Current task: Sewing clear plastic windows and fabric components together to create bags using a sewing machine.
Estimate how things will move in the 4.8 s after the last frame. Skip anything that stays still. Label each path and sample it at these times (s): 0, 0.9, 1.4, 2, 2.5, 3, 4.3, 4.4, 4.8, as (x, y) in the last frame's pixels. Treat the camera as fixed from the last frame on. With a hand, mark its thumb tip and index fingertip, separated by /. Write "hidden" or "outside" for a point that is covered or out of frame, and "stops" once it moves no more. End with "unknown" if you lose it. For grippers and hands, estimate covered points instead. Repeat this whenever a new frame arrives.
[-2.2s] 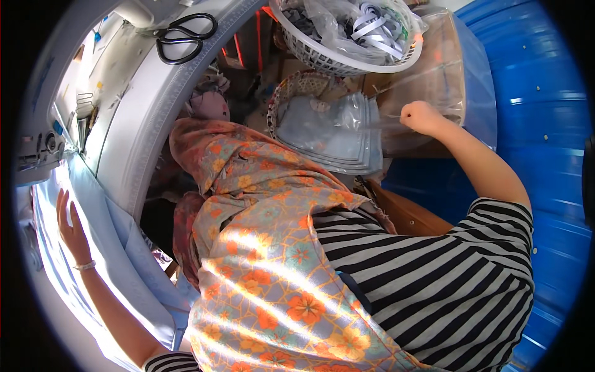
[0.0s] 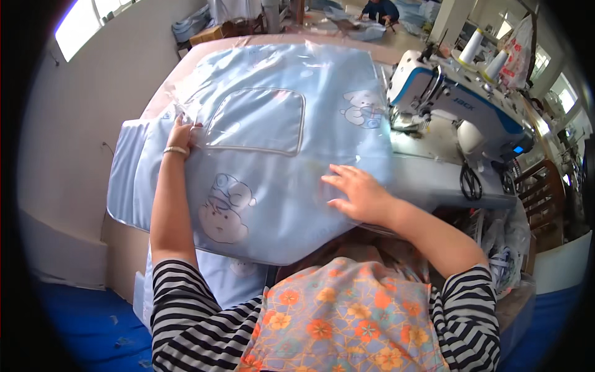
clear plastic sheet: (274, 139) (290, 135) (300, 136) (284, 188) (300, 190) (301, 191) (323, 200) stops
light blue printed fabric panel: (265, 149) (284, 138) (279, 148) (269, 173) (284, 179) (286, 177) (304, 183) stops
left hand: (191, 128)/(185, 116) (327, 80)/(317, 69) (339, 71)/(330, 70) (357, 112)/(352, 108) (364, 109)/(363, 107) (367, 110)/(363, 106) (380, 123)/(381, 117) (380, 122)/(382, 117) (373, 117)/(375, 113)
right hand: (335, 196)/(328, 173) (369, 160)/(358, 157) (372, 133)/(362, 117) (328, 140)/(322, 131) (380, 158)/(369, 144) (370, 163)/(368, 154) (399, 167)/(393, 158) (400, 166)/(393, 157) (401, 164)/(400, 148)

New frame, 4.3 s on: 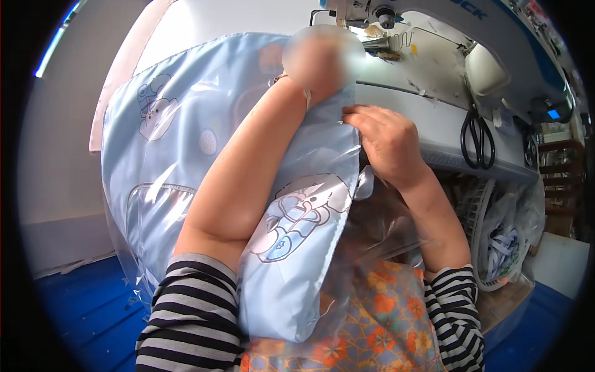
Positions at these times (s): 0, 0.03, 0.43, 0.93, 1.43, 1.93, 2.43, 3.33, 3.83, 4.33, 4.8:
clear plastic sheet: (256, 186) (256, 186) (260, 183) (242, 174) (241, 138) (236, 114) (224, 106) (261, 122) (255, 121) (258, 121) (252, 108)
light blue printed fabric panel: (237, 163) (238, 163) (240, 164) (232, 155) (236, 124) (231, 105) (219, 102) (253, 103) (246, 102) (252, 109) (245, 98)
short gray-blue strap: hidden hidden hidden hidden hidden hidden hidden hidden hidden (498, 198) (531, 195)
left hand: (340, 58)/(343, 49) (340, 56)/(343, 48) (328, 51)/(333, 43) (340, 99)/(346, 75) (337, 91)/(344, 71) (340, 93)/(346, 76) (333, 89)/(342, 69) (301, 102)/(317, 88) (306, 95)/(313, 91) (313, 98)/(313, 98) (308, 89)/(316, 89)
right hand: (365, 128)/(350, 117) (366, 126)/(352, 115) (367, 124)/(362, 100) (335, 198)/(325, 182) (344, 170)/(335, 152) (337, 173)/(341, 138) (340, 158)/(330, 127) (487, 203)/(486, 202) (534, 201)/(530, 197) (488, 199)/(489, 197) (536, 182)/(538, 166)

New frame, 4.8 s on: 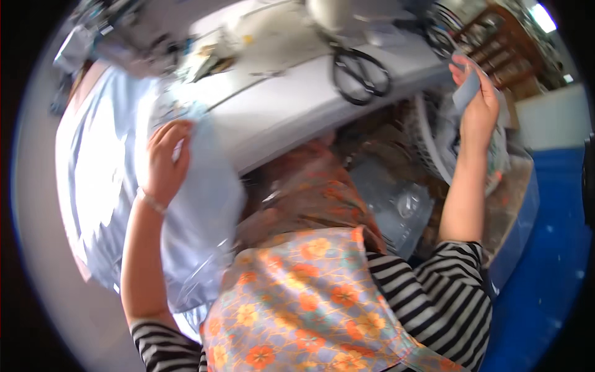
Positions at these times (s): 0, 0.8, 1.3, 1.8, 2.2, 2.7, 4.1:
clear plastic sheet: (149, 181) (139, 187) (148, 181) (143, 181) (140, 179) (153, 183) (149, 209)
light blue printed fabric panel: (139, 177) (134, 185) (140, 181) (139, 179) (136, 177) (144, 189) (132, 216)
short gray-blue strap: (466, 91) (192, 168) (202, 164) (206, 159) (203, 148) (195, 135) hidden
left hand: (181, 137)/(186, 133) (179, 115)/(185, 110) (197, 105)/(198, 95) (196, 117)/(202, 92) (198, 115)/(200, 95) (138, 161)/(126, 139) outside
right hand: (463, 75)/(456, 58) (202, 130)/(190, 112) (197, 148)/(190, 137) (239, 149)/(217, 140) (212, 125)/(207, 116) (220, 128)/(198, 107) (195, 140)/(204, 121)

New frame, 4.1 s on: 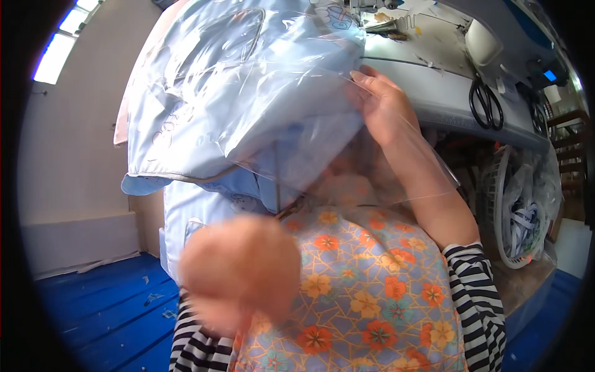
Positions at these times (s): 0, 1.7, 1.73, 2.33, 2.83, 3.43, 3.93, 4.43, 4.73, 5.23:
clear plastic sheet: (260, 102) (268, 33) (265, 35) (250, 81) (260, 91) (258, 90) (266, 84) (267, 76) (269, 63) (270, 59)
light blue printed fabric panel: (237, 98) (237, 58) (239, 59) (237, 78) (247, 84) (245, 79) (255, 77) (256, 73) (258, 63) (254, 63)
left hand: (259, 306)/(267, 296) (289, 138)/(298, 122) (271, 141)/(276, 129) (362, 88)/(362, 67) (336, 78)/(333, 70) (320, 48)/(326, 45) (348, 69)/(355, 63) (345, 88)/(356, 78) (350, 68)/(352, 62) (348, 83)/(351, 72)
right hand: (359, 68)/(356, 64) (270, 111)/(250, 93) (270, 112)/(251, 93) (316, 130)/(303, 122) (361, 114)/(365, 98) (337, 68)/(346, 46) (358, 134)/(348, 106) (351, 125)/(342, 111) (358, 102)/(349, 86) (333, 117)/(323, 98)

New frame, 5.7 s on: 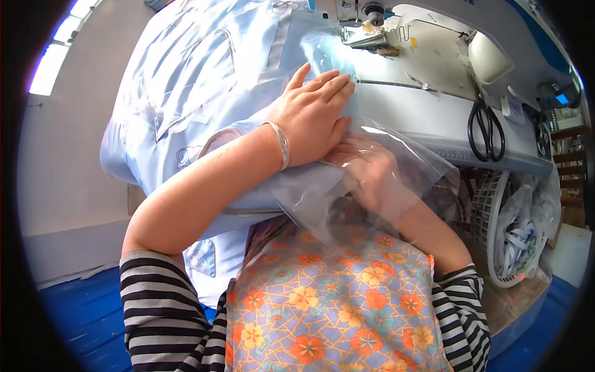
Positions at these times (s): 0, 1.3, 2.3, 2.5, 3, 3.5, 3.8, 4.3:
clear plastic sheet: (246, 107) (226, 133) (234, 130) (240, 117) (238, 104) (237, 96) (236, 84) (241, 72)
light blue printed fabric panel: (228, 112) (216, 133) (225, 125) (230, 122) (233, 112) (237, 112) (240, 103) (249, 94)
left hand: (340, 117)/(347, 86) (159, 199)/(163, 199) (331, 108)/(340, 77) (351, 113)/(351, 80) (346, 86)/(349, 67) (345, 89)/(351, 71) (345, 78)/(352, 62) (345, 84)/(350, 59)
right hand: (342, 171)/(333, 155) (324, 135)/(324, 142) (297, 190)/(289, 179) (310, 197)/(301, 189) (328, 166)/(317, 155) (322, 192)/(308, 178) (322, 191)/(311, 179) (339, 183)/(327, 167)

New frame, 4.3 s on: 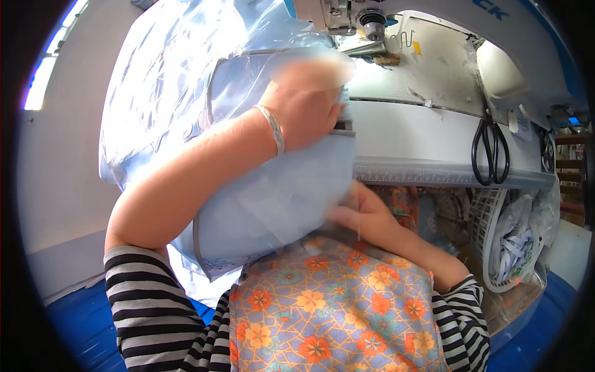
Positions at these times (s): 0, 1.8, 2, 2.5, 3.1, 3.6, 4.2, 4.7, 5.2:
clear plastic sheet: (218, 93) (198, 85) (201, 78) (191, 87) (186, 92) (185, 92) (184, 89) stops
light blue printed fabric panel: (228, 121) (217, 140) (217, 137) (217, 145) (215, 151) stops
black scissors: (489, 145) (489, 145) (489, 145) (484, 136) (376, 140) (369, 138) (361, 122) (366, 124) (435, 131)
left hand: (337, 98)/(343, 69) (338, 110)/(338, 78) (333, 108)/(334, 77) (326, 90)/(325, 87) (327, 82)/(326, 78) (329, 81)/(327, 77) (329, 78)/(329, 74) (330, 80)/(330, 75) (325, 85)/(325, 80)
right hand: (330, 210)/(318, 192) (352, 185)/(344, 181) (371, 183)/(366, 176) (489, 149)/(497, 121) (346, 121)/(359, 140) (334, 119)/(346, 136) (319, 97)/(342, 133) (334, 123)/(342, 138) (407, 125)/(420, 117)

